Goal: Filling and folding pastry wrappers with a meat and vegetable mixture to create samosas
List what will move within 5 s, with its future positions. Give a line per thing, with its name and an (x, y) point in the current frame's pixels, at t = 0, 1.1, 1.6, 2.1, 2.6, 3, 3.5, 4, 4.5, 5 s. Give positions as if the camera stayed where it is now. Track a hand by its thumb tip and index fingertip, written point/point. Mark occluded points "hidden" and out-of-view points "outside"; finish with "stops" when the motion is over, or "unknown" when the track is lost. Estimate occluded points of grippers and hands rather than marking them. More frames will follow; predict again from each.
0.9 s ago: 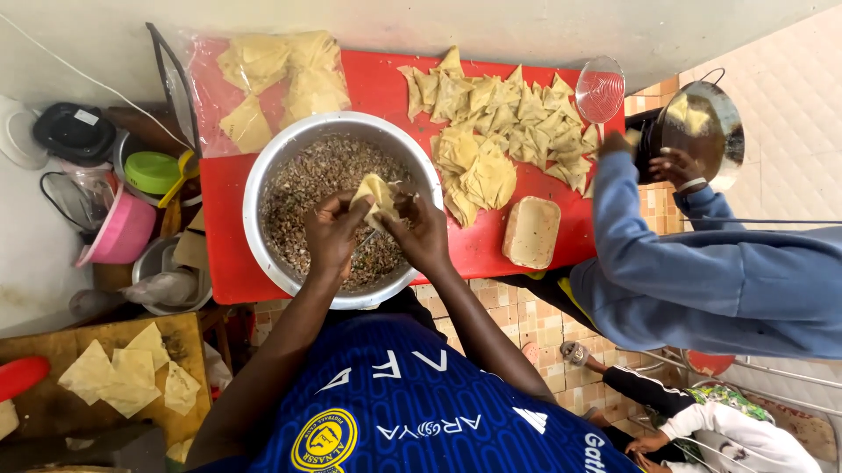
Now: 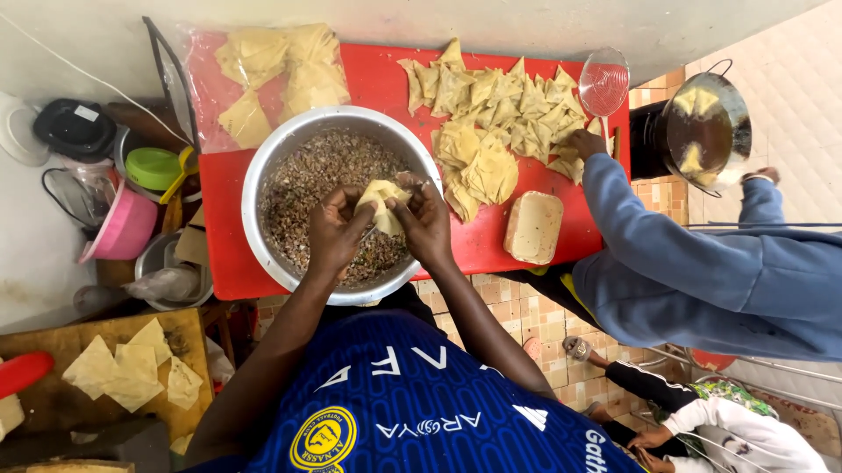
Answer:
pale yellow pastry wrapper: (384, 202) (376, 193) (377, 193) (352, 184) (361, 177) (368, 182) (367, 184) (375, 184) (360, 177) (355, 180)
left hand: (378, 205)/(374, 197) (371, 200)/(368, 189) (369, 195)/(361, 187) (341, 178)/(341, 170) (362, 192)/(356, 163) (368, 205)/(358, 173) (358, 187)/(361, 168) (354, 181)/(361, 181) (372, 193)/(364, 173) (371, 196)/(367, 178)
right hand: (384, 200)/(399, 174) (369, 199)/(386, 170) (383, 191)/(392, 170) (366, 220)/(375, 194) (383, 197)/(394, 180) (392, 191)/(409, 175) (397, 189)/(418, 159) (405, 179)/(426, 150) (394, 182)/(412, 155) (381, 181)/(402, 157)

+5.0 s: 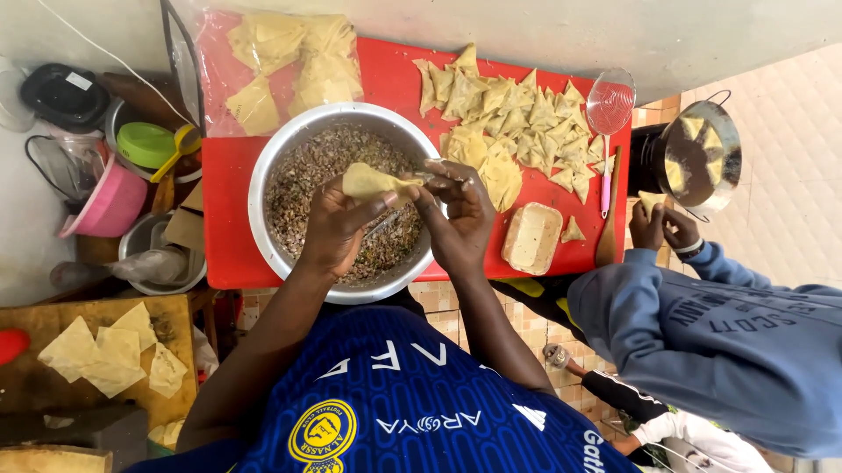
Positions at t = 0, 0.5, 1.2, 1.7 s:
pale yellow pastry wrapper: (376, 183) (378, 183) (416, 196) (413, 176)
left hand: (390, 200)/(387, 181) (394, 201)/(392, 182) (408, 236)/(423, 186) (386, 176)/(388, 165)
right hand: (403, 187)/(426, 164) (408, 188)/(430, 169) (442, 156)/(463, 145) (451, 172)/(468, 163)

